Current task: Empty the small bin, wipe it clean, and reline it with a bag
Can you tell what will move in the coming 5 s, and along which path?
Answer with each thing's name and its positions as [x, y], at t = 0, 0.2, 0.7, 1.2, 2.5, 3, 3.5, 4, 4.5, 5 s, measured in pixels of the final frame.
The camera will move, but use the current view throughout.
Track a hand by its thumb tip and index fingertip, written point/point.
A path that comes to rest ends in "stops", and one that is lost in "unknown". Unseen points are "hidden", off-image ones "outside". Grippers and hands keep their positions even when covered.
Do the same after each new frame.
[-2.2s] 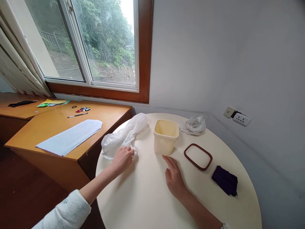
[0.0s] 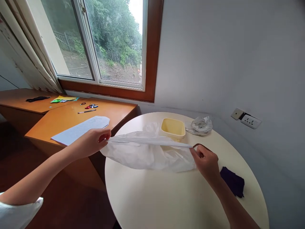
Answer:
large white plastic liner bag: [152, 149] [152, 147] [154, 174] [158, 172] [165, 175] [157, 169] [160, 167] [166, 166] [185, 140] [220, 106]
left hand: [105, 142]/[105, 142] [102, 142]/[101, 143] [104, 165]/[106, 167] [173, 163]/[175, 161] [148, 179]/[156, 148] [155, 169]/[162, 162] [141, 157]/[146, 160] [132, 151]/[137, 153] [140, 140]/[139, 142] [172, 128]/[170, 112]
right hand: [192, 150]/[202, 159] [201, 154]/[208, 158] [207, 172]/[198, 170] [172, 185]/[164, 155] [184, 167]/[184, 154] [160, 195]/[157, 166] [184, 186]/[179, 183] [206, 184]/[200, 185] [226, 146]/[221, 140] [273, 94]/[265, 83]

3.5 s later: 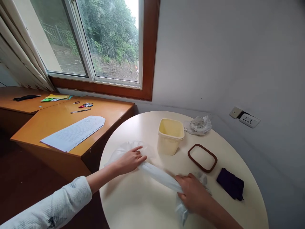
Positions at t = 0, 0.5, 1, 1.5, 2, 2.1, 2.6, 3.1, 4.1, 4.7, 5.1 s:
large white plastic liner bag: [157, 172] [164, 172] [184, 145] [224, 107] [194, 117] [187, 117] [179, 117] [179, 110] [173, 111] [173, 124] [173, 130]
left hand: [138, 161]/[143, 164] [127, 155]/[133, 157] [136, 144]/[134, 147] [170, 131]/[168, 113] [167, 121]/[168, 119] [169, 117]/[169, 116] [178, 114]/[173, 114] [166, 112]/[163, 111] [139, 112]/[139, 106] [135, 119]/[137, 121] [135, 118]/[140, 126]
right hand: [183, 193]/[178, 189] [206, 190]/[200, 192] [229, 152]/[223, 145] [283, 95]/[275, 83] [218, 102]/[207, 99] [204, 104]/[195, 102] [177, 112]/[172, 103] [193, 110]/[184, 99] [205, 111]/[204, 108] [217, 119]/[213, 117] [222, 136]/[207, 125]

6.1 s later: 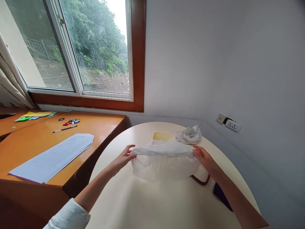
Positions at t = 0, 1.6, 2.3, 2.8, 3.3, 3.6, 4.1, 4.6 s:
small pale yellow bin: [163, 146] [163, 146] [163, 146] [163, 146] [163, 146] [164, 151] [163, 153] [162, 155]
large white plastic liner bag: [164, 159] [163, 155] [161, 162] [160, 162] [161, 163] [161, 164] [161, 164] [159, 165]
left hand: [138, 153]/[138, 146] [153, 132]/[155, 135] [152, 148]/[150, 150] [147, 136]/[145, 131] [157, 148]/[152, 133] [162, 158]/[157, 138] [161, 164]/[158, 142] [160, 167]/[156, 145]
right hand: [194, 150]/[192, 147] [173, 132]/[169, 136] unknown

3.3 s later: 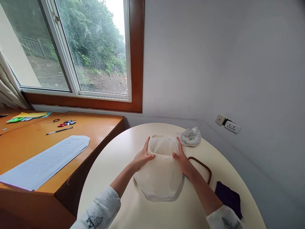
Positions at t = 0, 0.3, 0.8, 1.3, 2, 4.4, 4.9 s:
small pale yellow bin: [163, 156] [162, 156] [162, 158] [160, 160] [161, 162] [160, 169] [163, 170]
large white plastic liner bag: [160, 169] [160, 169] [159, 170] [157, 171] [156, 176] [155, 186] [158, 183]
left hand: [155, 154]/[150, 136] [160, 163]/[155, 141] [160, 169]/[157, 146] [158, 173]/[155, 149] [152, 164]/[154, 146] [159, 184]/[156, 180] [159, 182]/[156, 187]
right hand: [173, 151]/[178, 138] [169, 157]/[177, 139] [163, 164]/[172, 142] [161, 168]/[165, 149] [181, 151]/[176, 145] unknown

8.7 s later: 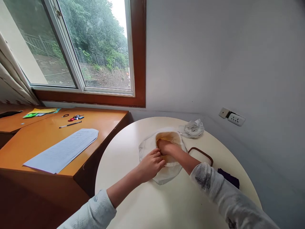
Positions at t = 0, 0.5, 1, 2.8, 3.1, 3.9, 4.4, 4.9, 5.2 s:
brown bin rim ring: [201, 159] [201, 159] [201, 159] [201, 159] [201, 159] [201, 160] [201, 155] [188, 138] [191, 142]

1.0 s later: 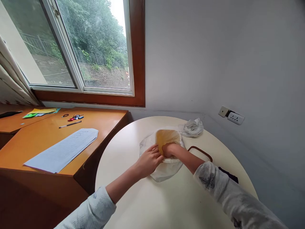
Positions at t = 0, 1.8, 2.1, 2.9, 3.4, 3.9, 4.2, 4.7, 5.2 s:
brown bin rim ring: [200, 158] [200, 158] [200, 158] [200, 158] [200, 153] [187, 137] [190, 141] [193, 141] [196, 143]

